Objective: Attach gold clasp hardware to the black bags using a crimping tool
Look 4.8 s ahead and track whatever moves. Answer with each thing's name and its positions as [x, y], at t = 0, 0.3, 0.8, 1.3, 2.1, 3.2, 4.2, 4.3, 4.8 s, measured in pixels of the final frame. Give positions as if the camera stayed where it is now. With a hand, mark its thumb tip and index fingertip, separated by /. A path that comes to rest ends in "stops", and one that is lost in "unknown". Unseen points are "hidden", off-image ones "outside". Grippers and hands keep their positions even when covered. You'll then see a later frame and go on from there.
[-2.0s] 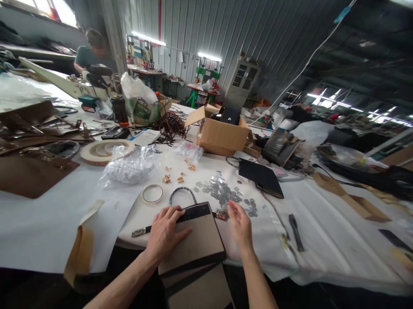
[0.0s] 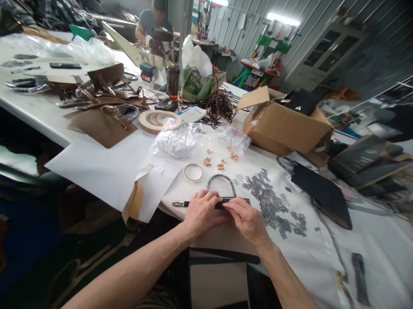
small metal backing plate: hidden hidden hidden hidden [296, 200] [247, 206] stops
left hand: [226, 219]/[223, 201] [226, 218]/[223, 202] [225, 215]/[223, 202] [225, 212]/[225, 198] [228, 215]/[235, 199] [247, 210]/[242, 209] [247, 213]/[246, 204] [250, 212]/[247, 203] [250, 214]/[250, 203]
right hand: [229, 206]/[221, 206] [227, 202]/[221, 202] [225, 200]/[218, 205] [315, 203]/[305, 200] [294, 200]/[290, 199] [253, 207]/[251, 207] [245, 204]/[247, 206] [265, 208]/[261, 207] [300, 224]/[299, 223]

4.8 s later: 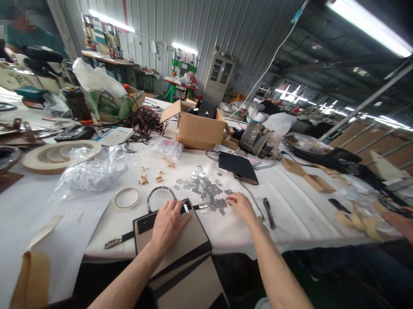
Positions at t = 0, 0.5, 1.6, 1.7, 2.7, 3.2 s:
small metal backing plate: [227, 199] [212, 197] [141, 231] stops
left hand: [188, 214]/[186, 204] [143, 239]/[141, 225] [146, 241]/[141, 226] [146, 241]/[141, 227] [144, 237]/[141, 228] [146, 237]/[142, 228]
right hand: [226, 200]/[227, 199] [211, 199]/[214, 196] [142, 227]/[145, 229] [142, 227]/[145, 229] [143, 228]/[144, 228] [143, 229]/[146, 233]

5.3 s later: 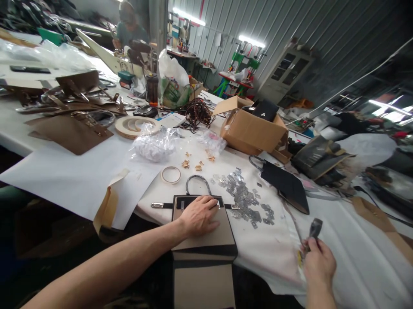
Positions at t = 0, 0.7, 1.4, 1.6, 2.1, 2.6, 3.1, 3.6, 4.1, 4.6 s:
flat metal crimping tool: [312, 238] [240, 204] [226, 185] [227, 190] [228, 193] [247, 206] [221, 211] [213, 206] [219, 194] [207, 189]
left hand: [220, 225]/[219, 211] [220, 223]/[219, 211] [220, 222]/[215, 213] [220, 223]/[216, 212] [219, 224]/[215, 211] [205, 214]/[207, 200] [201, 207]/[204, 202] [200, 207]/[203, 203] stops
right hand: [310, 237]/[315, 240] [248, 198]/[242, 212] [225, 174]/[230, 188] [223, 181]/[228, 194] [226, 183]/[231, 199] [256, 194]/[252, 210] [235, 200]/[229, 213] [225, 196]/[219, 211] [229, 178]/[227, 196] [207, 176]/[212, 190]

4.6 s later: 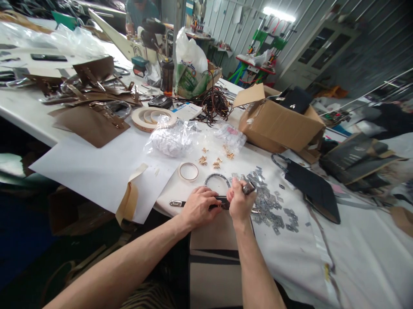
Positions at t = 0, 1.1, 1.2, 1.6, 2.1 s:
flat metal crimping tool: [237, 195] [241, 217] [238, 212] [246, 199] [232, 200]
left hand: [222, 209]/[222, 206] [222, 215]/[221, 204] [222, 214]/[221, 205] [222, 218]/[220, 197] [222, 216]/[221, 202]
right hand: [233, 177]/[237, 193] [244, 202]/[240, 218] [239, 197]/[235, 213] [243, 179]/[245, 197] [231, 185]/[236, 202]

